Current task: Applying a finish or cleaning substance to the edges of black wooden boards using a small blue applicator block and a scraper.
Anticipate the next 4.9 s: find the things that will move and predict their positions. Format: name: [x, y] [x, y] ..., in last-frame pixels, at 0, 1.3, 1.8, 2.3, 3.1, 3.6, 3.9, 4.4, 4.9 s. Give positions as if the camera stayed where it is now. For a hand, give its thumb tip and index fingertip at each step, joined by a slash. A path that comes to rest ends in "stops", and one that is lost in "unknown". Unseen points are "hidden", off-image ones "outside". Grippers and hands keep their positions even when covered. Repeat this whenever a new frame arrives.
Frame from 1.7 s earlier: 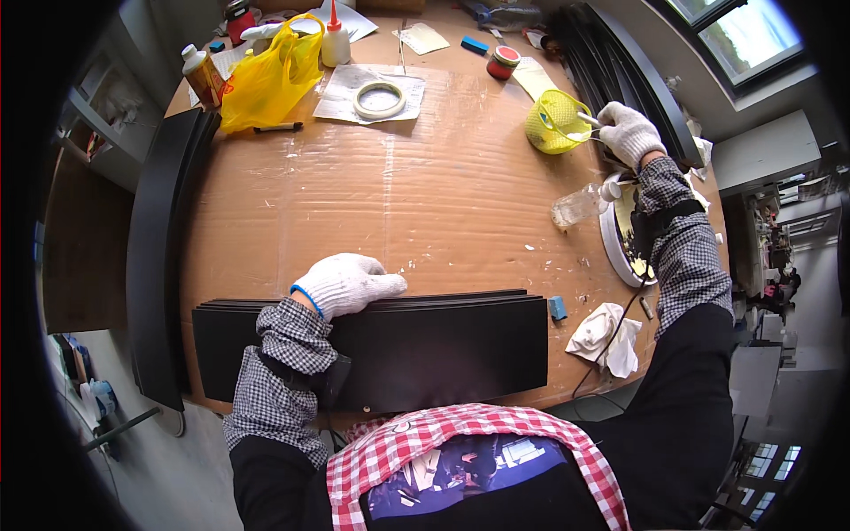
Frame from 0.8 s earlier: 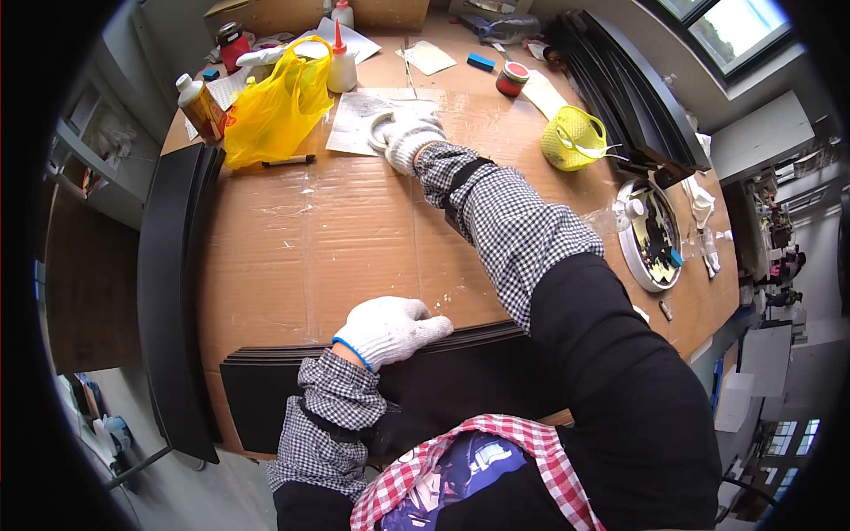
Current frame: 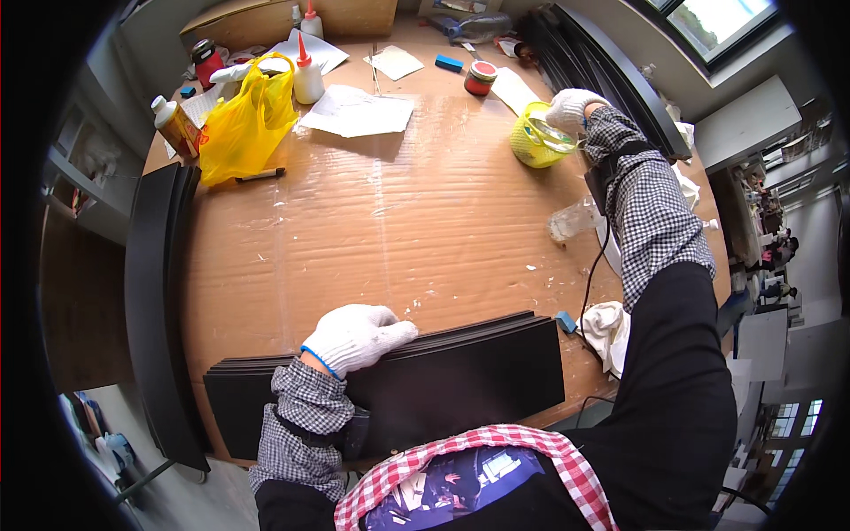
roll of pale masking tape: [550, 131] [533, 135] [531, 132] [536, 131] stops
right hand: [550, 118]/[557, 117] [507, 130]/[535, 126] [511, 130]/[530, 117] [506, 140]/[539, 128] [534, 115]/[552, 121] [549, 114]/[561, 119] [556, 116]/[564, 118] [543, 168]/[536, 150] [427, 413]/[426, 356]

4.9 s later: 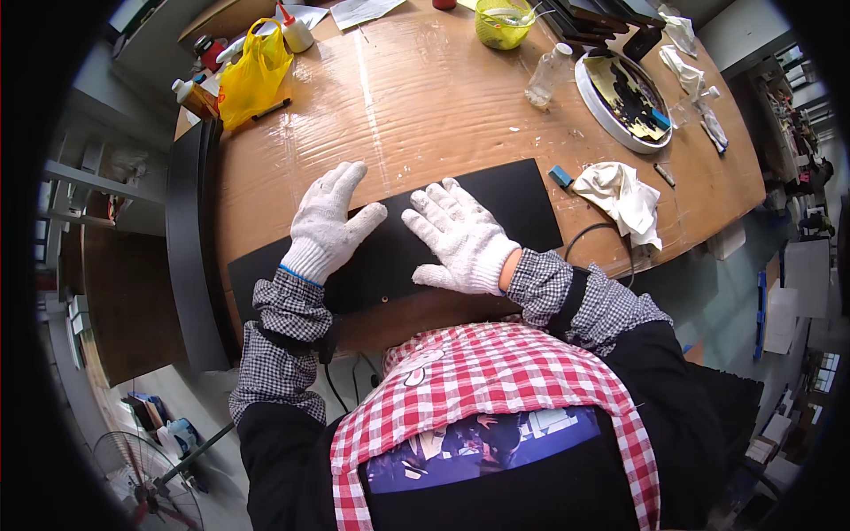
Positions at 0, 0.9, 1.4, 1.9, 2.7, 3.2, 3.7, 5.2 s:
stack of black boards: [396, 247] [373, 247] [379, 245] [375, 255] [380, 245] [389, 247] [391, 248] [382, 250]
left hand: [371, 210]/[350, 170] [293, 270]/[252, 257] [261, 295]/[251, 283] [260, 302]/[253, 284] [241, 307]/[248, 297] [235, 319]/[241, 311] [233, 321]/[242, 310] [228, 321]/[237, 311]
right hand: [423, 268]/[417, 208] [500, 206]/[515, 152] [409, 225]/[425, 166] [373, 272]/[387, 213] [529, 233]/[563, 208] [519, 251]/[551, 212] [528, 259]/[552, 215] [520, 268]/[541, 218]

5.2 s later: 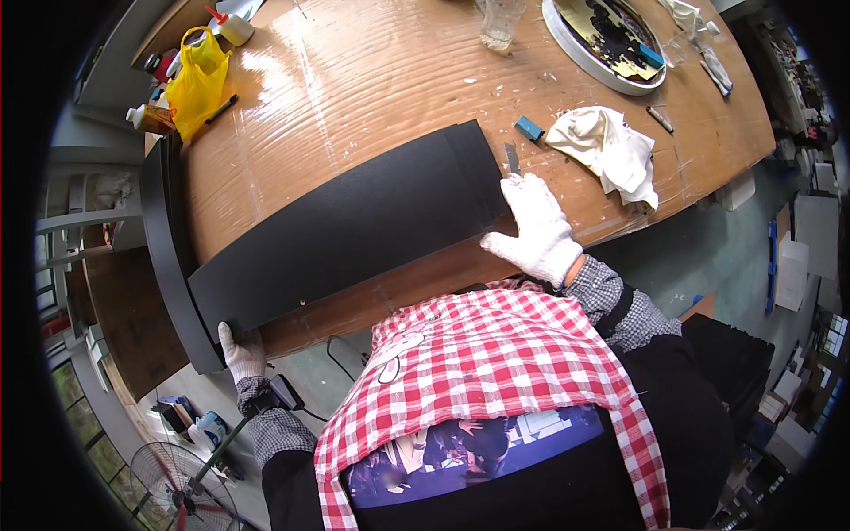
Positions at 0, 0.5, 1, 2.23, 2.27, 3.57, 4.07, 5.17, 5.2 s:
small blue applicator block: [529, 127] [529, 127] [529, 127] [517, 179] [517, 184] [513, 204] [516, 199] [482, 128] [480, 125]
left hand: [219, 324]/[227, 312] [216, 323]/[224, 311] [212, 320]/[226, 311] [307, 202]/[279, 182] [316, 192]/[286, 174] [322, 189]/[299, 179] stops
right hand: [488, 239]/[510, 179] [495, 232]/[513, 176] [489, 232]/[508, 174] [522, 174]/[510, 155] [522, 187]/[510, 169] [517, 205]/[509, 186] [522, 206]/[513, 188] [487, 140]/[479, 127] [486, 135]/[479, 122]

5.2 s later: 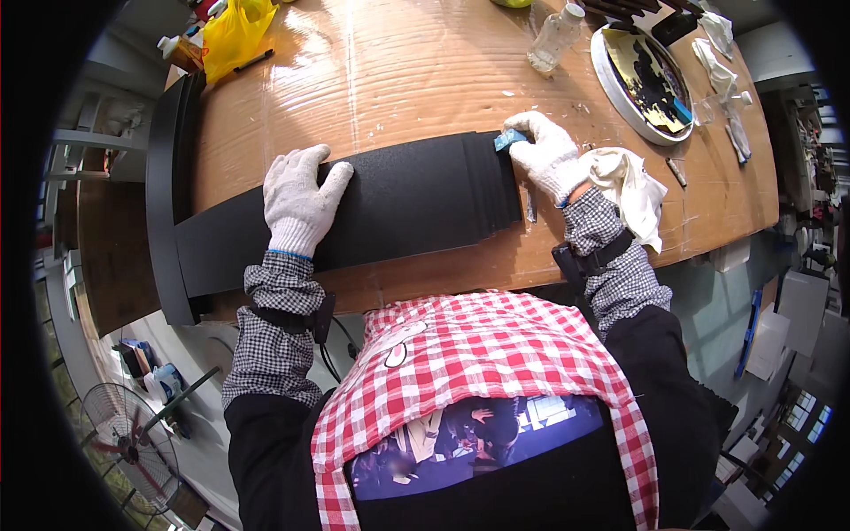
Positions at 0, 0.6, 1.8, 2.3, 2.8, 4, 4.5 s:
small blue applicator block: [509, 138] [506, 126] [541, 206] [494, 127] [504, 206] [510, 241] [537, 179]
right hand: [512, 149]/[507, 135] [510, 126]/[510, 109] [545, 217]/[540, 197] [498, 137]/[499, 117] [513, 212]/[503, 193] [524, 238]/[509, 220] [543, 189]/[540, 168]

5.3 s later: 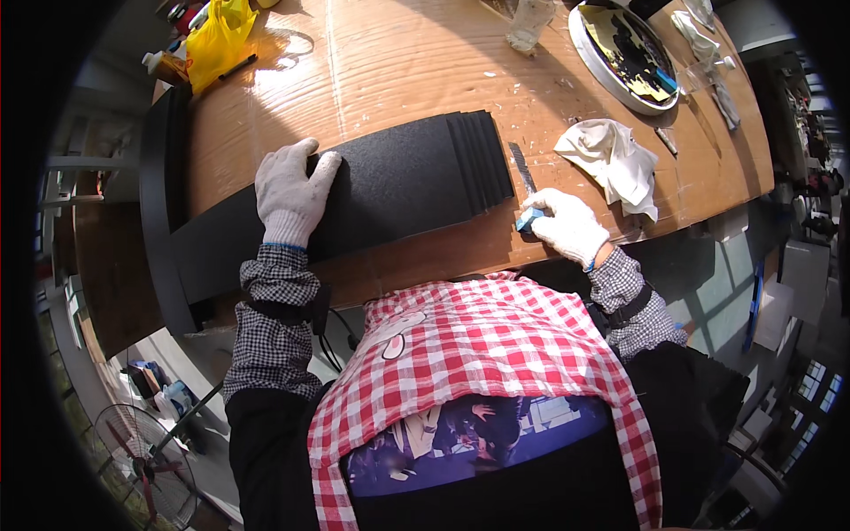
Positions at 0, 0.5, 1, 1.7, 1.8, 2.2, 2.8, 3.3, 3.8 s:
stack of black boards: [344, 199] [315, 206] [276, 217] [290, 201] [289, 201] [302, 197] [306, 197] [317, 197] [327, 192]
small blue applicator block: [530, 219] [474, 196] [256, 161] [290, 156] [287, 158] [305, 150] [313, 149] [325, 145] [343, 139]
left hand: [333, 155]/[308, 145] [302, 207]/[274, 189] [227, 297]/[209, 294] [237, 294]/[213, 277] [237, 289]/[214, 276] [239, 283]/[220, 270] [240, 282]/[223, 268] [244, 282]/[225, 267] [244, 283]/[229, 265]
right hand: [534, 217]/[531, 201] [482, 195]/[462, 165] [258, 175]/[265, 142] [291, 163]/[294, 136] [288, 165]/[290, 138] [308, 159]/[308, 133] [316, 157]/[315, 131] [330, 153]/[329, 127] [349, 146]/[344, 120]

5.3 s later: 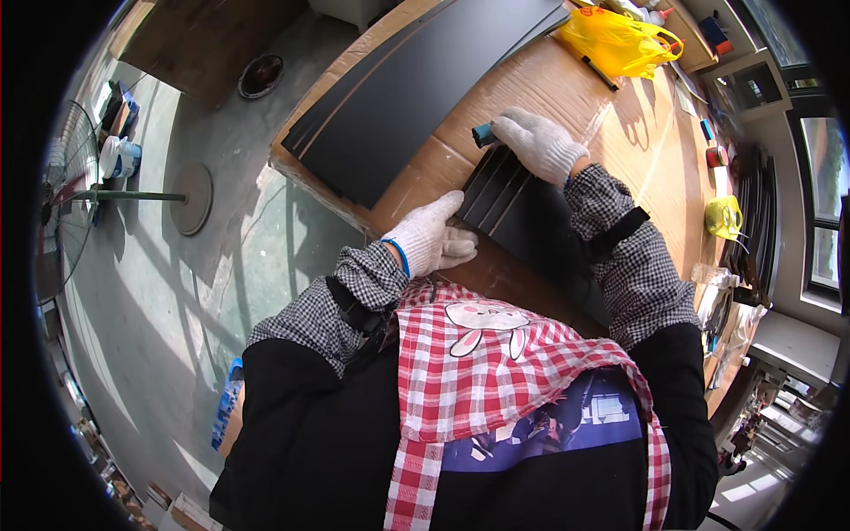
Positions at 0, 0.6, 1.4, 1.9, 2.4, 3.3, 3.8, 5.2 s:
stack of black boards: [547, 232] [551, 235] [550, 249] [586, 261] [586, 261] [583, 267] [584, 272] [581, 275]
small blue applicator block: [485, 134] [490, 133] [483, 151] [615, 212] [642, 230] [492, 142] [514, 136] [505, 148]
left hand: [458, 194]/[457, 215] [469, 203]/[469, 218] [464, 200]/[459, 228] [429, 209]/[432, 221] [432, 189]/[433, 190] [484, 148]/[491, 121] [518, 140]/[520, 117] [498, 154]/[514, 135]
right hand: [505, 135]/[494, 129] [506, 135]/[498, 130] [503, 154]/[494, 148] [629, 220]/[616, 198] [654, 243]/[637, 219] [618, 206]/[593, 200] [620, 216]/[598, 205] [616, 217]/[595, 206]

